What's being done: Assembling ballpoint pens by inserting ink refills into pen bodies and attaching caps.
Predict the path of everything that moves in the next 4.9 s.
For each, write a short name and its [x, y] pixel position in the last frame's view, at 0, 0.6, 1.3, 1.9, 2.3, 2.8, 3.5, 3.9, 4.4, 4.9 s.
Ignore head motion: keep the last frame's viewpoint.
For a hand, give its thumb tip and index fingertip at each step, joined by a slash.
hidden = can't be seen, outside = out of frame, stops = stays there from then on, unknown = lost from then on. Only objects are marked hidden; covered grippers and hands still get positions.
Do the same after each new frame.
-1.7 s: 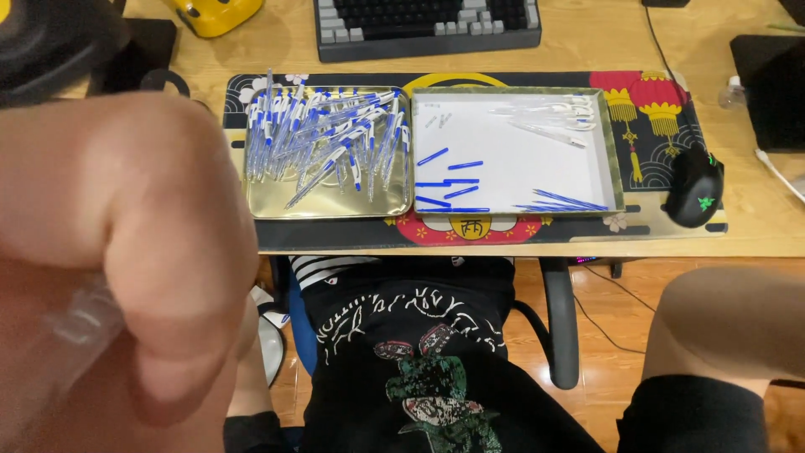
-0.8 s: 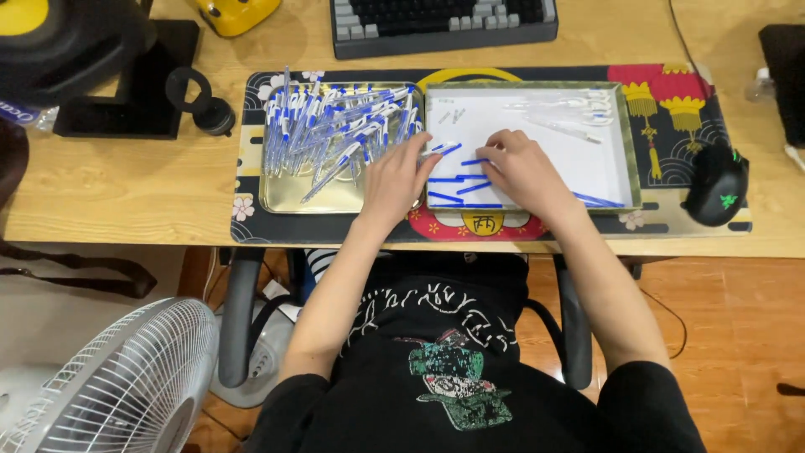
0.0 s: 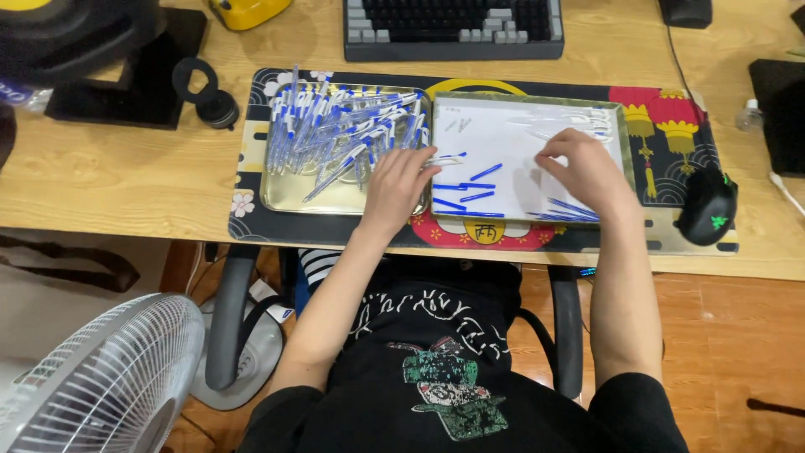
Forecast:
blue ink refill: [572, 206] [564, 198] [563, 171] [504, 152] [499, 149] [514, 140] [480, 153] hidden hidden hidden
blue pen cap: [485, 171] [485, 171] [485, 171] [485, 171] [485, 171] [485, 171] [485, 171] [485, 171] [478, 166] [477, 146]
right hand: [539, 168]/[537, 161] [564, 206]/[574, 207] [555, 158]/[548, 142] [481, 157]/[474, 152] [476, 151]/[468, 147] [488, 142]/[477, 142] [456, 157]/[447, 156] [497, 169]/[494, 157] [493, 176]/[488, 164] [468, 155]/[466, 148]

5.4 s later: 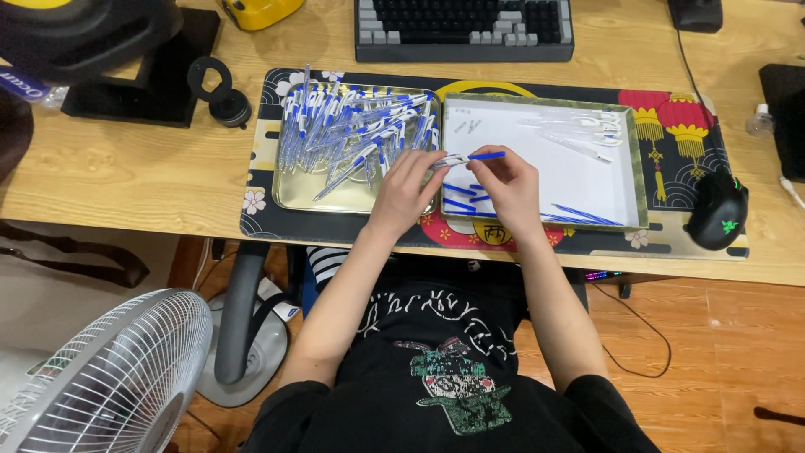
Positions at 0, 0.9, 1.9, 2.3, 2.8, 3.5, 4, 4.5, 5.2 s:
clear pen barrel with white clip: [445, 161] [444, 167] [452, 163] [451, 161] [459, 169] [389, 153] [368, 111] hidden hidden
blue pen cap: [487, 156] [460, 164] [478, 161] [471, 159] [481, 170] [400, 150] hidden hidden hidden
clear pen barrel with white clip: [576, 148] [576, 148] [576, 148] [576, 148] [576, 148] [576, 148] [576, 148] [570, 144] [465, 147]
left hand: [448, 170]/[448, 155] [453, 173]/[444, 140] [455, 171]/[450, 153] [458, 169]/[454, 154] [460, 175]/[460, 154] [395, 159]/[386, 149] [383, 115]/[366, 101] [414, 137]/[416, 119] [453, 171]/[462, 137]
right hand: [470, 162]/[470, 153] [485, 139]/[486, 98] [581, 148]/[549, 127] [558, 151]/[554, 101] [539, 161]/[544, 112] [581, 164]/[606, 127] [563, 160]/[570, 134] [579, 155]/[575, 141] [475, 149]/[476, 137]

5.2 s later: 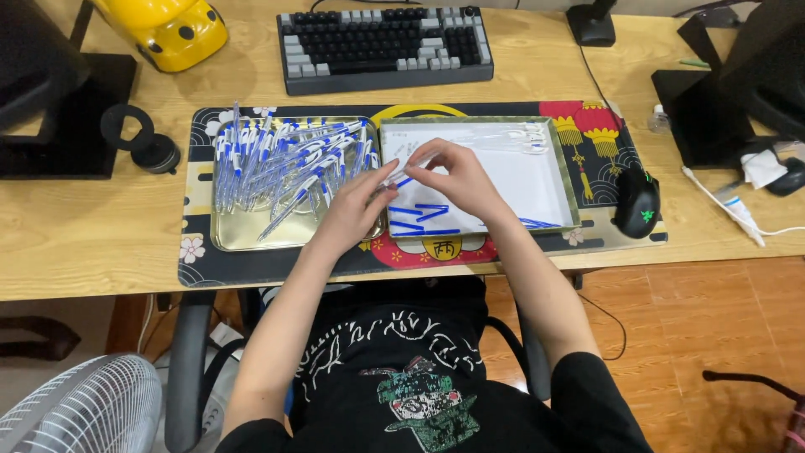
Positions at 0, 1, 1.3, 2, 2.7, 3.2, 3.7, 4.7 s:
clear pen barrel with white clip: [398, 174] [352, 170] [351, 175] [355, 202] [378, 211] [372, 205] [368, 205] [369, 185]
small metal spring: hidden hidden hidden [399, 149] [395, 201] [388, 195] [380, 198] hidden
left hand: [393, 196]/[396, 162] [360, 173]/[356, 168] [363, 173]/[361, 170] [375, 183]/[370, 181] [395, 212]/[388, 197] [383, 201]/[384, 187] [387, 206]/[380, 193] [383, 188]/[378, 175]
right hand: [409, 173]/[409, 162] [430, 160]/[425, 159] [422, 155]/[413, 152] [416, 165]/[414, 161] [396, 213]/[396, 202] [395, 200]/[388, 194] [388, 199]/[380, 193] [498, 214]/[508, 211]

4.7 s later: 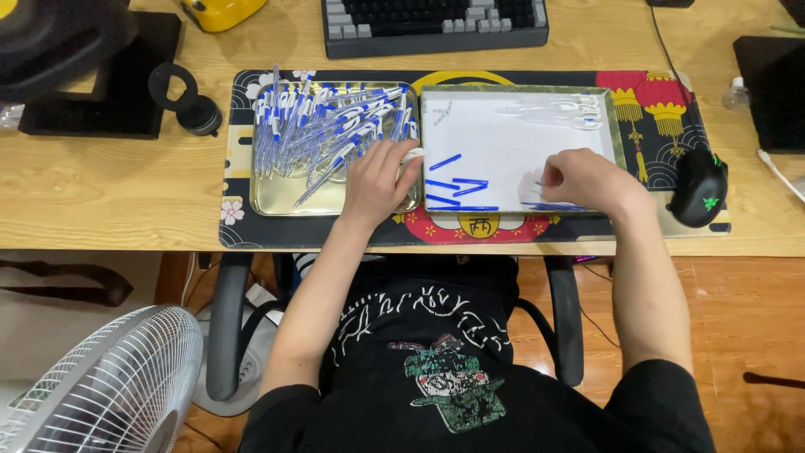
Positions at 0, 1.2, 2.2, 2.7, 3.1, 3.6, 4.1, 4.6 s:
clear pen barrel with white clip: [410, 155] [411, 170] [408, 165] [389, 162] [397, 163] [410, 173] stops
blue ink refill: [548, 204] [473, 157] [449, 159] hidden hidden hidden hidden hidden
blue pen cap: [470, 181] [470, 181] [468, 183] [467, 184] [470, 178] [440, 162] stops
left hand: [422, 159]/[418, 146] [431, 172]/[419, 161] [427, 168]/[414, 161] [405, 166]/[395, 161] [418, 165]/[399, 163] [430, 175]/[415, 166] stops
right hand: [542, 193]/[552, 191] [466, 158]/[456, 155] [456, 189]/[457, 182] [462, 196]/[458, 181] [471, 189]/[463, 172] [445, 166]/[441, 150] stops

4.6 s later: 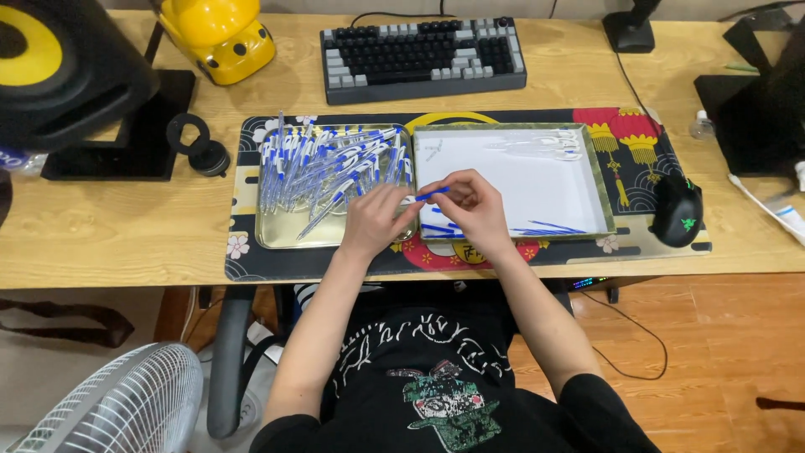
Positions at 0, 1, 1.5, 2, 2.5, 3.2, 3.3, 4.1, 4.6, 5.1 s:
clear pen barrel with white clip: [407, 200] [406, 196] [406, 192] [416, 199] [439, 203] [443, 211] [452, 214] [444, 211] [455, 221] [462, 221]
blue pen cap: [433, 194] [425, 194] [425, 188] [432, 196] [449, 200] [458, 212] [468, 215] [458, 212] [471, 222] [475, 223]
left hand: [425, 202]/[411, 196] [422, 198]/[411, 189] [420, 197]/[410, 188] [425, 201]/[417, 190] [433, 209]/[446, 185] [439, 212]/[440, 203] [449, 214]/[449, 205] [445, 216]/[441, 204] [457, 225]/[455, 207] [465, 227]/[464, 206]
right hand: [433, 196]/[439, 184] [431, 193]/[425, 179] [435, 197]/[430, 182] [438, 210]/[424, 199] [452, 204]/[450, 186] [525, 193]/[516, 154] [522, 212]/[527, 152] [554, 206]/[555, 148] [524, 224]/[527, 156] [513, 222]/[517, 157]

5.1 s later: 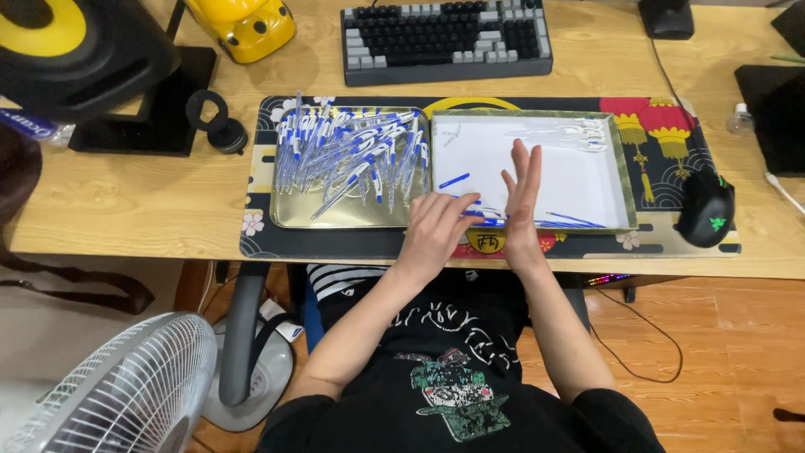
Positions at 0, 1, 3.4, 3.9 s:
left hand: [479, 217]/[478, 195] [365, 156]/[355, 136] outside [515, 237]/[526, 209]
right hand: [528, 213]/[537, 146] [532, 164]/[545, 135] [558, 167]/[546, 159] [533, 172]/[524, 156]

